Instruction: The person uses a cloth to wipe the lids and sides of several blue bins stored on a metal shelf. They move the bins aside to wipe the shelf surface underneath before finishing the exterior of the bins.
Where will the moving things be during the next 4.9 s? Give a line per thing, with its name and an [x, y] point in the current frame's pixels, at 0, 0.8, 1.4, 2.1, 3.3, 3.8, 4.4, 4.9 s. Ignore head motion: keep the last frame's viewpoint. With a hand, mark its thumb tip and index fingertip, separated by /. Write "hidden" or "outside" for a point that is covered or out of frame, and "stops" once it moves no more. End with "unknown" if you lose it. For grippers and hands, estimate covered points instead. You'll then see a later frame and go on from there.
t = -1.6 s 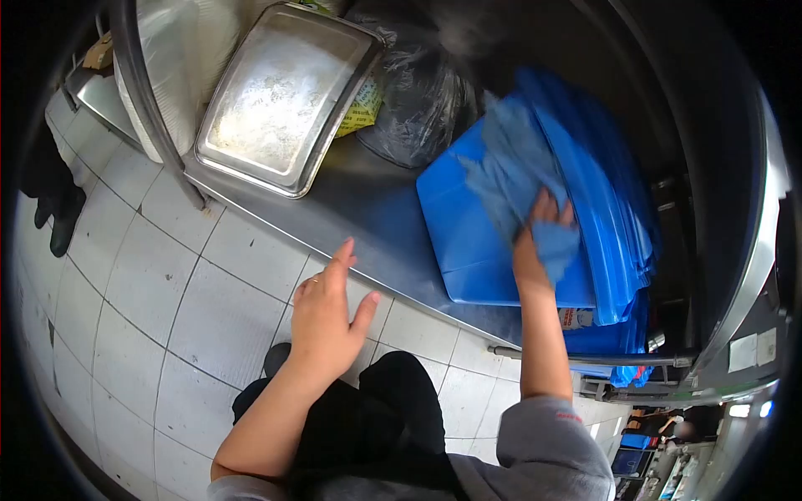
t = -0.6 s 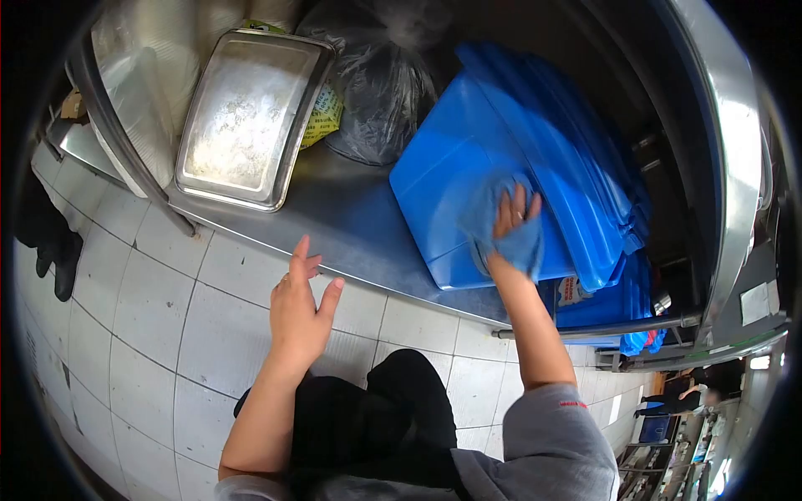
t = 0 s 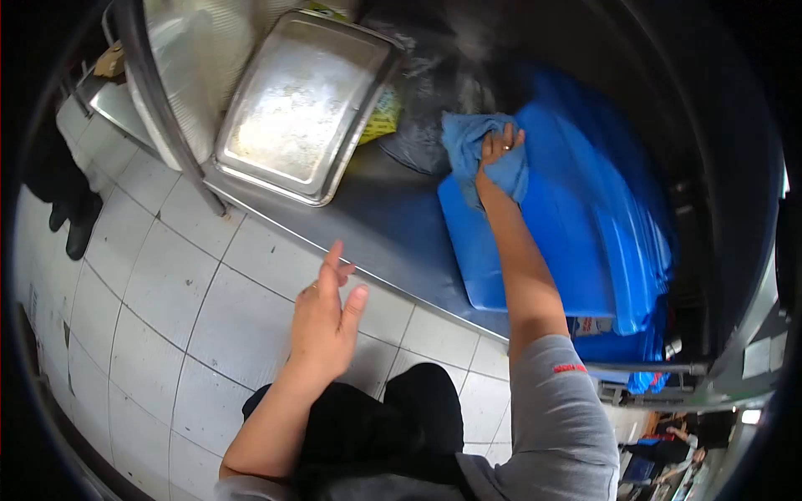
light blue cloth: [482, 153] [564, 302] [563, 309] [583, 333] [543, 325] [633, 313] [638, 328] [635, 336]
blue lidded plastic bin: [564, 213] [564, 213] [564, 213] [573, 209] [574, 227] stops
left hand: [364, 287]/[337, 248] [438, 292]/[423, 252] [669, 330]/[675, 306] [669, 298]/[679, 267] [673, 302]/[676, 239] [436, 298]/[413, 256] [443, 291]/[420, 248] [452, 291]/[427, 246]
right hand: [487, 156]/[492, 134] [553, 309]/[565, 293] [566, 287]/[568, 284] [583, 308]/[595, 300] [540, 308]/[550, 303] [611, 322]/[618, 309] [622, 331]/[636, 318] [622, 338]/[638, 323]

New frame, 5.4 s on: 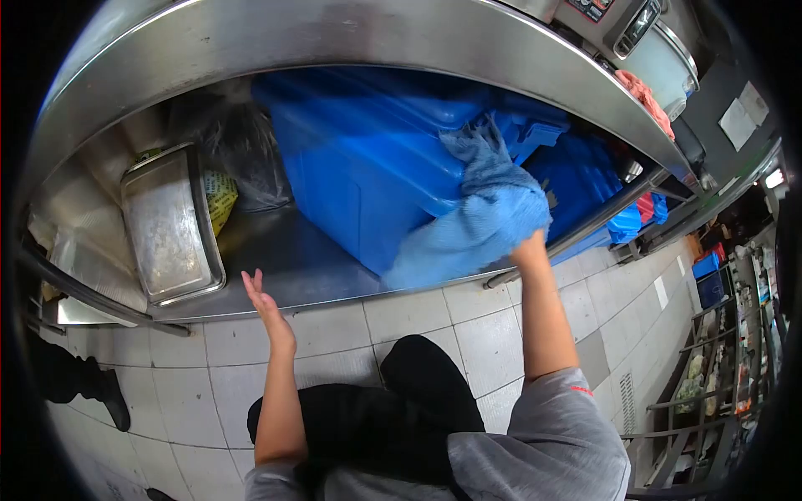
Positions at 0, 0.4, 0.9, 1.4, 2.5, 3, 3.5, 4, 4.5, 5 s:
light blue cloth: [479, 210] [481, 201] [367, 141] [437, 188] [470, 209] [466, 201] [255, 124] [341, 163] [243, 110] [392, 157]
right hand: [479, 219]/[477, 195] [464, 222]/[464, 201] [352, 157]/[356, 147] [406, 192]/[413, 177] [458, 207]/[462, 182] [453, 210]/[445, 175] [269, 84]/[272, 71] [319, 160]/[320, 132] [245, 99]/[255, 78] [367, 143]/[377, 133]

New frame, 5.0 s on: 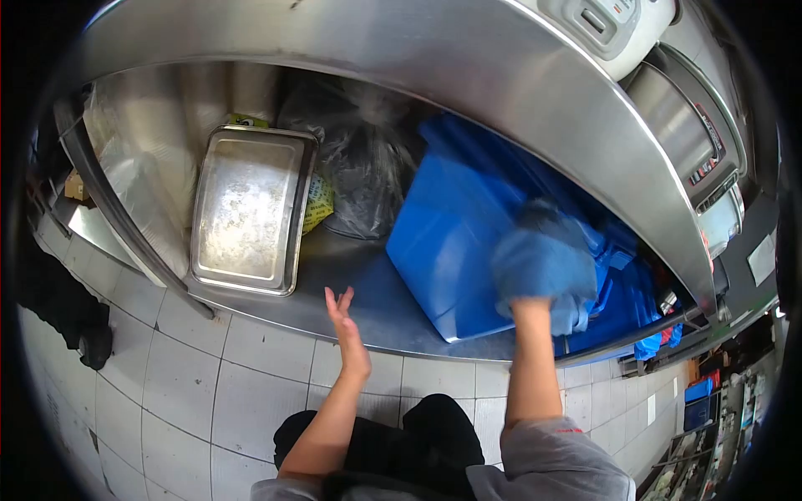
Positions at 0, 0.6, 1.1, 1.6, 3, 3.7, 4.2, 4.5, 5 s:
light blue cloth: [545, 261] [495, 223] [604, 286] [603, 300] [560, 340] [543, 331] [494, 314] [510, 329] [521, 346]
blue lidded plastic bin: [489, 225] [489, 225] [489, 225] [498, 234] [519, 233] stops
right hand: [529, 240]/[540, 236] [482, 222]/[488, 217] [608, 265]/[613, 249] [598, 290]/[606, 281] [573, 307]/[567, 310] [552, 309]/[563, 301] [483, 293]/[497, 288] [514, 320]/[511, 320] [522, 327]/[519, 326]

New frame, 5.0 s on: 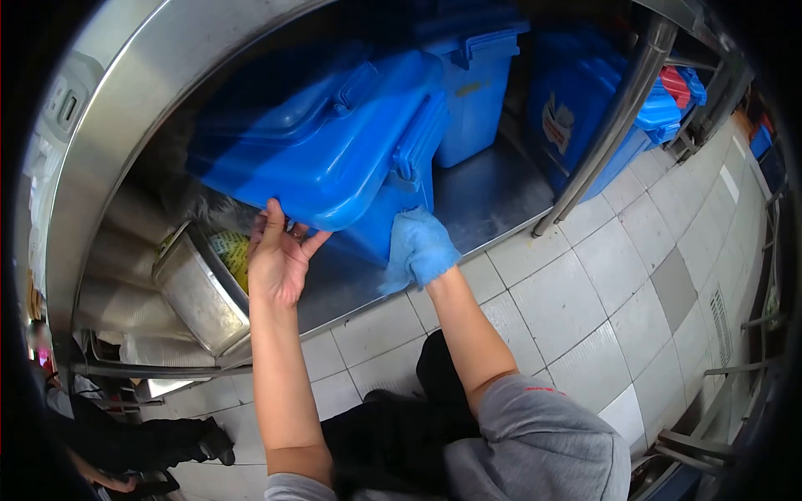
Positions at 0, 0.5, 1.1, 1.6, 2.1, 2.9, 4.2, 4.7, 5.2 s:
light blue cloth: [419, 248] [416, 248] [433, 188] [441, 212] [410, 221] [426, 219] [424, 213] [425, 219] [435, 230]
blue lidded plastic bin: [328, 144] [332, 143] [339, 139] [331, 141] [316, 145] [317, 148] [307, 160] stops
left hand: [270, 199]/[285, 196] [271, 199]/[287, 194] [270, 200]/[285, 188] [268, 201]/[287, 191] [272, 201]/[280, 207] [272, 200]/[277, 209] [271, 204]/[279, 210] [271, 201]/[274, 215] [271, 202]/[271, 217]
right hand: [399, 229]/[397, 230] [399, 230]/[395, 225] [409, 177]/[431, 158] [411, 175]/[418, 159] [368, 205]/[373, 198] [385, 196]/[397, 193] [383, 179]/[387, 178] [389, 192]/[392, 194] [406, 208]/[411, 187]

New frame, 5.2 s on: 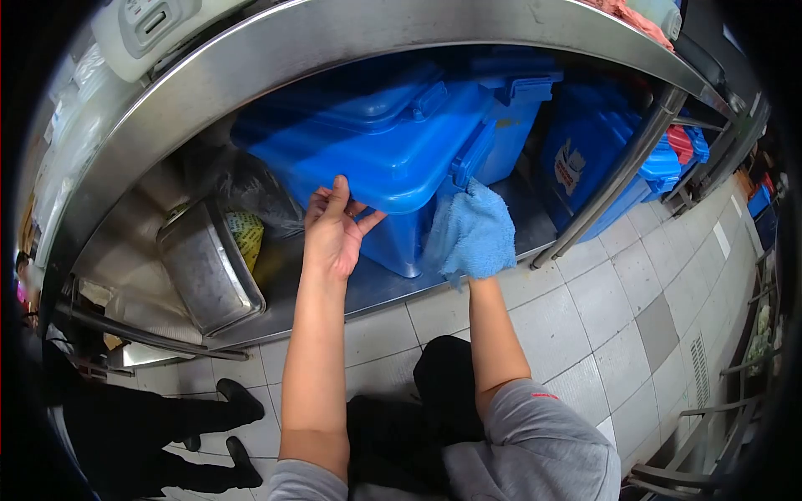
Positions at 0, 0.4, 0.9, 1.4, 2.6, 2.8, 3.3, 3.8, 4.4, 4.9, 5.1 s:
light blue cloth: [472, 233] [481, 235] [485, 224] [485, 234] [441, 263] [431, 245] [447, 227] [430, 237] [441, 246] [436, 247] [403, 225]
blue lidded plastic bin: [373, 150] [376, 148] [378, 150] [374, 151] [387, 151] [383, 150] [364, 158] [357, 162] [347, 166] stops
right hand: [451, 210]/[457, 193] [460, 204]/[462, 200] [462, 206]/[465, 202] [455, 215]/[461, 214] [434, 233]/[431, 230] [408, 225]/[409, 223] [417, 228]/[416, 218] [402, 233]/[395, 218] [412, 229]/[409, 215] [389, 220]/[390, 210] [370, 211]/[376, 201]

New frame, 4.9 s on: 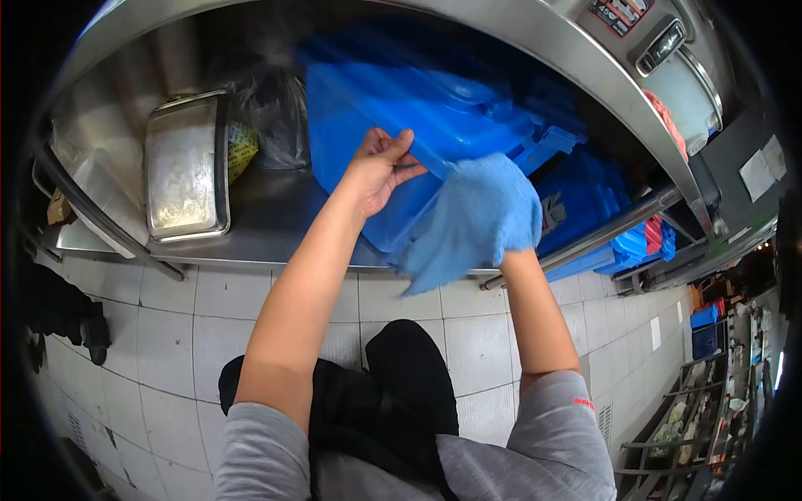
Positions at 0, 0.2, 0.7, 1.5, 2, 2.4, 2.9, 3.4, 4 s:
light blue cloth: [476, 219] [455, 191] [471, 187] [505, 155] [555, 188] [434, 129] [424, 146] [421, 159] [418, 172]
blue lidded plastic bin: [420, 123] [414, 122] [425, 125] [437, 133] [408, 150] [337, 148] [346, 137] [352, 139] [342, 120]
left hand: [410, 128]/[397, 140] [407, 131]/[394, 140] [407, 132]/[394, 141] [427, 127]/[421, 124] [330, 103]/[343, 115] [254, 90]/[262, 100] [260, 92]/[266, 90] [249, 95]/[253, 84] [240, 90]/[252, 85]
right hand: [447, 181]/[449, 174] [435, 166]/[441, 161] [454, 171]/[458, 168] [511, 130]/[513, 132] [579, 157]/[572, 148] [439, 106]/[435, 98] [426, 125]/[424, 115] [436, 70]/[437, 65] [406, 160]/[407, 148]

